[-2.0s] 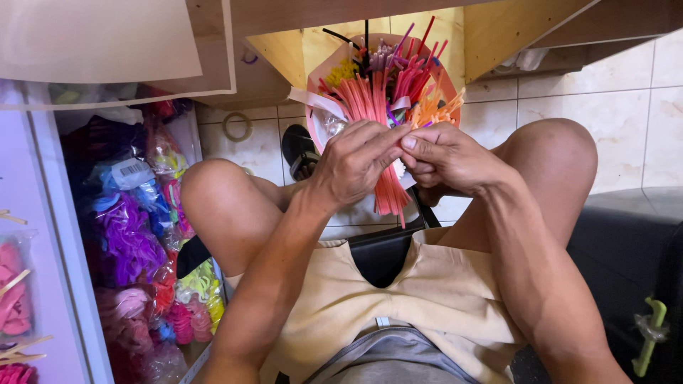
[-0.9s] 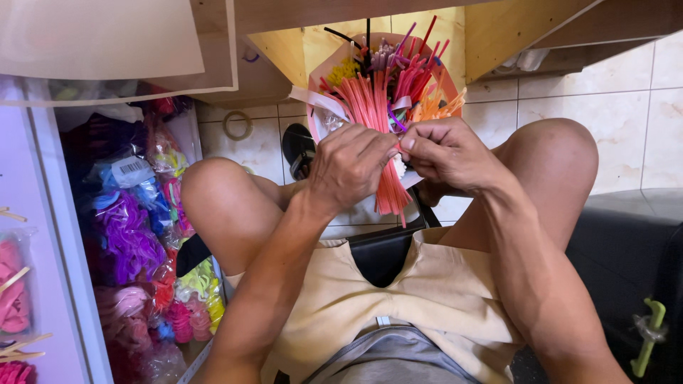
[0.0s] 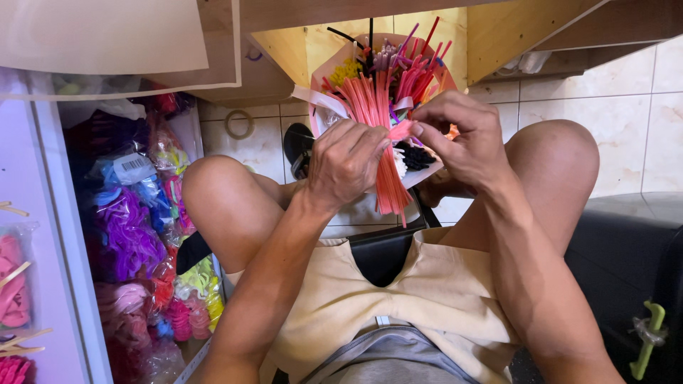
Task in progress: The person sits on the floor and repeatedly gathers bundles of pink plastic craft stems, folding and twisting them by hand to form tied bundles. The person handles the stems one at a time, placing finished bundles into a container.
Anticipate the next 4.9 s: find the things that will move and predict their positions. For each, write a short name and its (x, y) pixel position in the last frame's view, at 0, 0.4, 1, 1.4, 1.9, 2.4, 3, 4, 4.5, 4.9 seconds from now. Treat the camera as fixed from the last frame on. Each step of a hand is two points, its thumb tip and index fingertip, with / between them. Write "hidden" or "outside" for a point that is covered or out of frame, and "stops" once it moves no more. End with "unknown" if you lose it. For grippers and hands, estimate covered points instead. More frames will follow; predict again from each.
pink pipe-cleaner petal: (397, 132) (396, 131) (397, 152) (381, 145) (388, 116) (362, 180) (376, 119) (382, 122) (372, 146) (372, 167)
left hand: (387, 137)/(387, 136) (387, 134)/(387, 136) (387, 149)/(391, 161) (372, 151)/(366, 163) (382, 120)/(386, 130) (379, 156)/(388, 164) (381, 124)/(377, 116) (381, 123)/(381, 119) (384, 129)/(377, 117) (393, 129)/(398, 138)
right hand: (406, 124)/(411, 123) (405, 123)/(410, 128) (394, 139)/(386, 143) (385, 144)/(391, 143) (390, 117)/(388, 123) (382, 143)/(384, 135) (382, 127)/(385, 108) (389, 128)/(387, 107) (396, 118)/(394, 94) (392, 121)/(394, 106)

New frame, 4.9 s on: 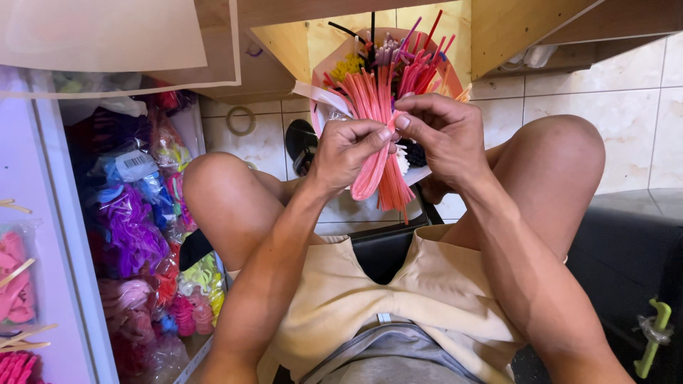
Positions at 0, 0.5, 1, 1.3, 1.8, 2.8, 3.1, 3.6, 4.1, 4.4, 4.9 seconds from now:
pink pipe-cleaner petal: (372, 165) (370, 160) (382, 122) (353, 149) (381, 147) (385, 143) (382, 134) (368, 149) (383, 141) (388, 141) (382, 133)
left hand: (393, 127)/(398, 135) (387, 132)/(393, 137) (375, 126)/(382, 128) (389, 145)/(388, 148) (378, 148)/(381, 158) (385, 144)/(388, 147) (377, 137)/(382, 142) (378, 135)/(386, 145) (383, 138)/(390, 142) (388, 143)/(390, 139) (378, 133)/(383, 141)
right hand: (393, 119)/(395, 103) (401, 121)/(399, 110) (389, 134)/(391, 136) (394, 130)/(405, 135) (390, 144)/(383, 133) (389, 133)/(392, 135) (400, 128)/(395, 116) (391, 140)/(391, 123) (390, 143)/(388, 141) (398, 132)/(406, 158) (393, 133)/(390, 126)

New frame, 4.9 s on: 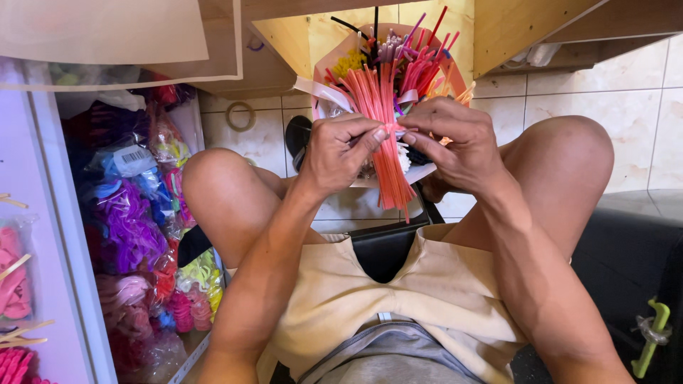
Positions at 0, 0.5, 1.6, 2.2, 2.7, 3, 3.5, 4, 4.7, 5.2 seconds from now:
pink pipe-cleaner petal: (388, 130) (397, 144) (403, 81) (411, 100) (414, 115) (418, 108) (416, 125) (422, 103) (431, 132) (426, 98)
left hand: (384, 130)/(389, 139) (395, 143)/(401, 144) (383, 121)/(383, 129) (393, 140)/(389, 148) (395, 147)/(394, 153) (399, 148)/(396, 154) (398, 152)/(394, 171) (397, 143)/(402, 156) (414, 151)/(412, 171) (401, 145)/(396, 165)
right hand: (400, 130)/(396, 123) (403, 133)/(408, 155) (388, 120)/(391, 113) (399, 108)/(405, 109) (420, 80)/(421, 103) (392, 125)/(386, 103) (407, 103)/(384, 110) (370, 120)/(362, 126) (483, 49)/(467, 101) (382, 120)/(358, 132)

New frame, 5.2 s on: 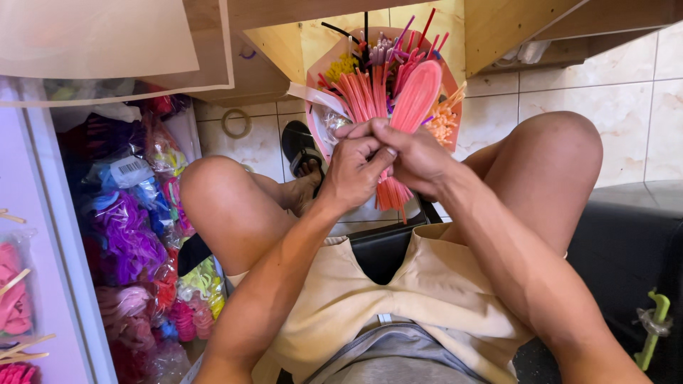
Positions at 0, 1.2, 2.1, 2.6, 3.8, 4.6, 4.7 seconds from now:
pink pipe-cleaner petal: (414, 102) (430, 122) (413, 133) (381, 177) (366, 189) (370, 161) (365, 153)
left hand: (392, 149)/(389, 168) (405, 156)/(404, 176) (383, 165)/(383, 184) (395, 149)/(399, 153) (389, 145)/(393, 158) (356, 109)/(357, 104) (350, 104)/(351, 112)
right hand: (372, 125)/(349, 138) (489, 48)/(429, 83) (532, 22)/(460, 43) (379, 134)/(374, 123) (388, 140)/(378, 136) (356, 152)/(360, 169) (356, 152)/(363, 170)

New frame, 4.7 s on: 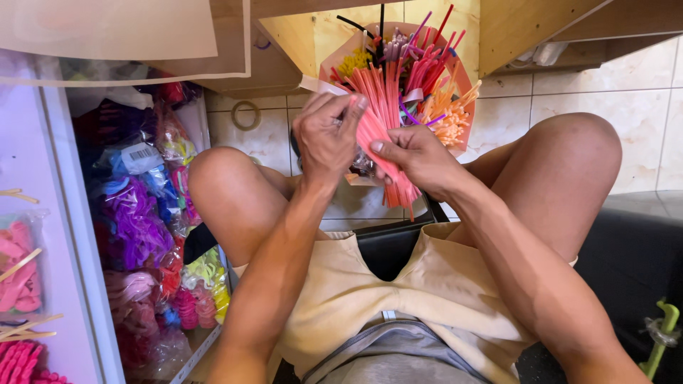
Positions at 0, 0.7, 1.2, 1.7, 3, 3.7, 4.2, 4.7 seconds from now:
pink pipe-cleaner petal: (378, 145) (373, 103) (368, 119) (364, 107) (368, 103) (369, 115) (358, 109) (373, 106)
left hand: (366, 95)/(366, 102) (416, 122)/(404, 147) (365, 95)/(347, 126) (353, 74)/(346, 113) (389, 114)/(384, 133) (348, 82)/(346, 78) (354, 77)/(372, 96) (356, 87)/(351, 73)
right hand: (369, 144)/(375, 163) (383, 137)/(384, 155) (383, 146)/(380, 162) (393, 128)/(393, 127) (390, 132)/(385, 133) (395, 146)/(392, 147) (382, 138)/(387, 147) (399, 137)/(399, 144)

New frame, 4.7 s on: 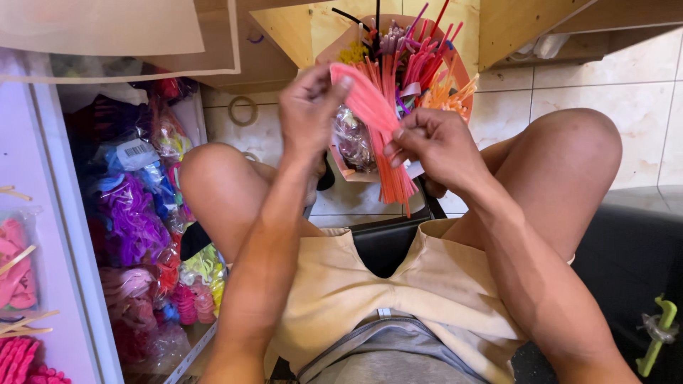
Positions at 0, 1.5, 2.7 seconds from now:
pink pipe-cleaner petal: (366, 101) (394, 146) (390, 138)
left hand: (347, 82)/(343, 68) (383, 104)/(380, 103) (385, 105)/(372, 119)
right hand: (392, 133)/(392, 140) (389, 118)/(393, 106) (391, 124)/(395, 111)

